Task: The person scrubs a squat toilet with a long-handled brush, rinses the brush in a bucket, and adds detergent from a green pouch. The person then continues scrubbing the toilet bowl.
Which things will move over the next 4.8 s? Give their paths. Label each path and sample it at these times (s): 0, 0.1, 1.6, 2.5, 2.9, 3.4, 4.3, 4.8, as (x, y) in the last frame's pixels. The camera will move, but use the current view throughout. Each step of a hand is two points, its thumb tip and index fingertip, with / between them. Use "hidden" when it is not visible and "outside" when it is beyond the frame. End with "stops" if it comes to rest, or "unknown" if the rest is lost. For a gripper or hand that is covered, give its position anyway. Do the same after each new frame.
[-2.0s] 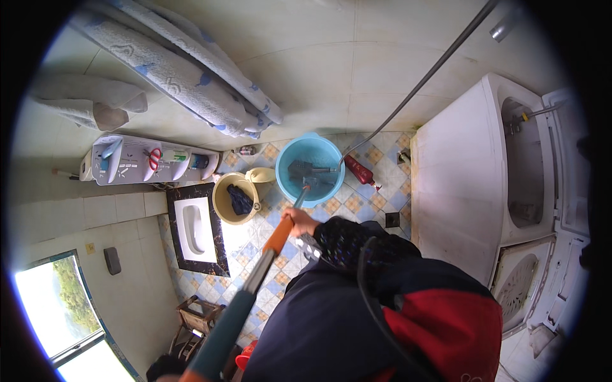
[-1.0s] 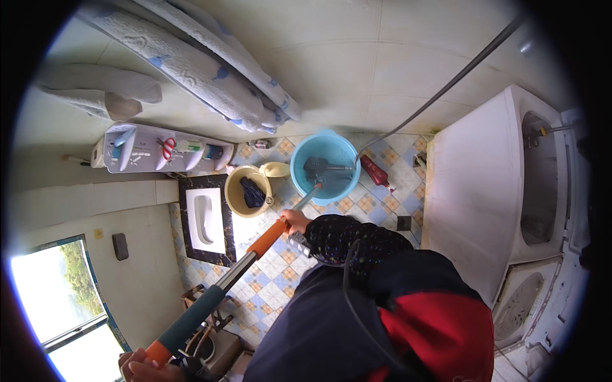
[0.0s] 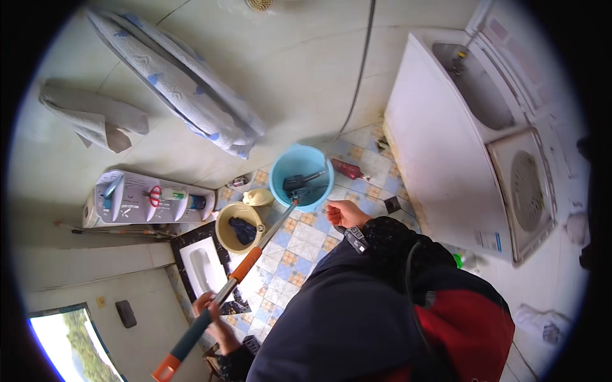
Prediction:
long-handled mop with orange and teal grips: (247, 265) (250, 268) (304, 294) stops
green detergent pouch: (458, 260) (458, 260) (458, 260) (456, 270) (423, 278) (448, 275) (347, 186) (317, 179)
left hand: (194, 310)/(193, 308) (223, 305)/(220, 301) (381, 291)/(373, 289) (414, 288)/(407, 291) (437, 287)/(426, 297) (466, 280)/(462, 289) (338, 211)/(355, 201) (320, 201)/(333, 195)
right hand: (325, 204)/(324, 211) (335, 209)/(334, 217) (450, 292)/(449, 298) (439, 281)/(440, 283) (433, 301)/(433, 299) (446, 294)/(461, 268) (354, 192)/(363, 195) (314, 183)/(322, 183)

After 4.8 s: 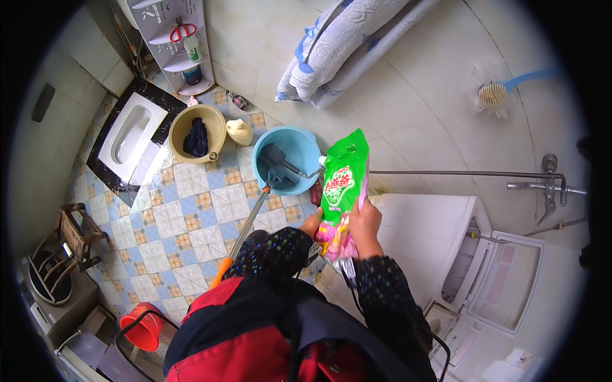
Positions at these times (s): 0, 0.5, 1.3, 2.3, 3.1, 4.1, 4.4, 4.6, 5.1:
green detergent pouch: (342, 194) (343, 187) (355, 193) (350, 215) (342, 266) (323, 347) (327, 344) (327, 344) hidden
left hand: (322, 208)/(333, 214) (321, 194)/(327, 202) (328, 194)/(333, 205) (328, 203)/(331, 209) (357, 241)/(353, 240) (365, 341)/(362, 335) (351, 331)/(347, 326) (330, 342)/(321, 334) (240, 358)/(236, 349)
right hand: (356, 202)/(358, 208) (355, 180)/(357, 186) (373, 194)/(372, 199) (377, 236)/(374, 235) (368, 315)/(366, 311) (338, 379)/(334, 378) (330, 355)/(325, 356) (318, 337)/(316, 338) (319, 308)/(315, 310)

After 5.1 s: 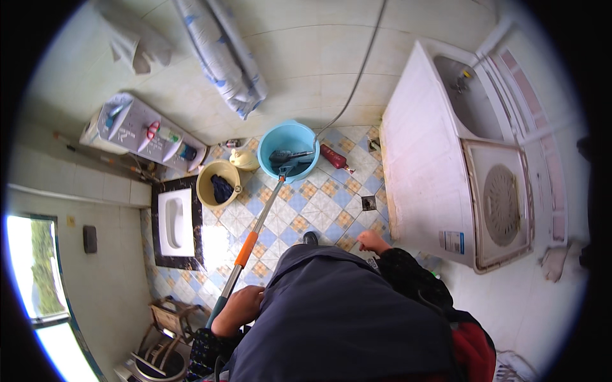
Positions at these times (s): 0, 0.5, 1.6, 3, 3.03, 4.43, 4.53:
long-handled mop with orange and teal grips: (247, 249) (232, 247) (257, 167) (248, 208) (247, 210) (257, 173) (257, 174)
left hand: (260, 293)/(260, 289) (210, 299)/(197, 294) (186, 116)/(177, 147) (167, 260)/(172, 272) (162, 270)/(169, 280) (209, 161)/(200, 181) (215, 166)/(202, 181)
right hand: (358, 238)/(357, 243) (275, 206)/(281, 213) (257, 162)/(258, 165) (249, 189)/(251, 192) (248, 193)/(251, 196) (258, 162)/(261, 165) (258, 163)/(260, 166)

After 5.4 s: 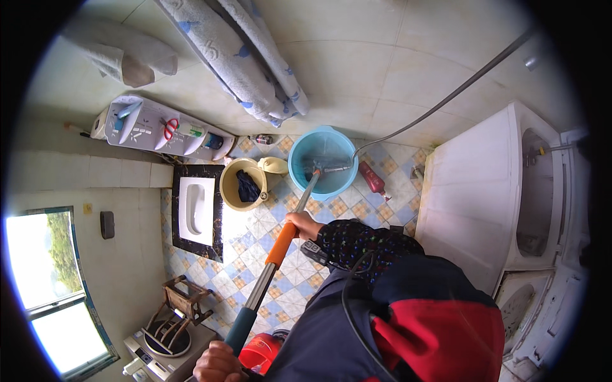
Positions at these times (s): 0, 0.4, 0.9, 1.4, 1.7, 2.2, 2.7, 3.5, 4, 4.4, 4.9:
long-handled mop with orange and teal grips: (281, 244) (267, 271) (274, 270) (282, 251) (280, 255) (261, 297) (256, 244) (256, 255) (279, 248) (284, 242) (288, 232)
left hand: (253, 369)/(237, 368) outside outside (243, 372)/(233, 378) (225, 368)/(217, 371) outside (173, 373)/(162, 373) (172, 381)/outside (221, 370)/(214, 368) (226, 359)/(218, 361) (236, 354)/(226, 357)
right hand: (286, 215)/(287, 218) (276, 240)/(277, 243) (281, 232)/(283, 236) (288, 221)/(289, 225) (283, 224)/(285, 228) (268, 257)/(269, 261) (272, 207)/(274, 213) (265, 218)/(266, 222) (284, 218)/(285, 223) (284, 215)/(286, 220) (289, 209)/(290, 214)

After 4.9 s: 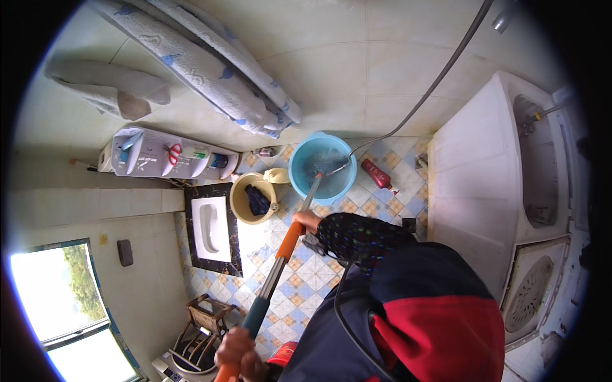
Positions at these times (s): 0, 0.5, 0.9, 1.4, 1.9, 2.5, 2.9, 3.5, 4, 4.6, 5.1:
long-handled mop with orange and teal grips: (290, 241) (258, 298) (262, 339) (251, 368) outside (250, 369) (232, 376) (223, 373) (224, 376) (233, 372) (232, 372)
left hand: (246, 355)/(237, 360) outside outside outside outside outside outside outside outside outside outside
right hand: (293, 219)/(294, 223) (265, 250)/(268, 252) (265, 280)/(267, 283) (253, 308)/(258, 317) (258, 299)/(269, 313) (533, 107)/(528, 103) unknown

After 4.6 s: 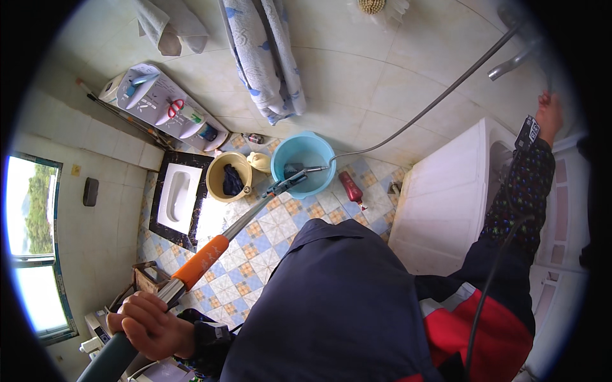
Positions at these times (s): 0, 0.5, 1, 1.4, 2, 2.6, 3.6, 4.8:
long-handled mop with orange and teal grips: (201, 263) (200, 263) (200, 261) (200, 261) (199, 262) (201, 266) (201, 267) (185, 363)
left hand: (123, 318)/(139, 326) (124, 321)/(139, 329) (124, 320)/(140, 330) (125, 320)/(141, 330) (126, 322)/(141, 331) (127, 324)/(143, 333) (129, 327)/(144, 336) outside
right hand: (553, 94)/(548, 92) (553, 96)/(549, 94) (552, 95)/(547, 93) (552, 96)/(547, 93) (553, 94)/(547, 92) (551, 94)/(545, 93) (554, 93)/(547, 90) (327, 136)/(331, 145)

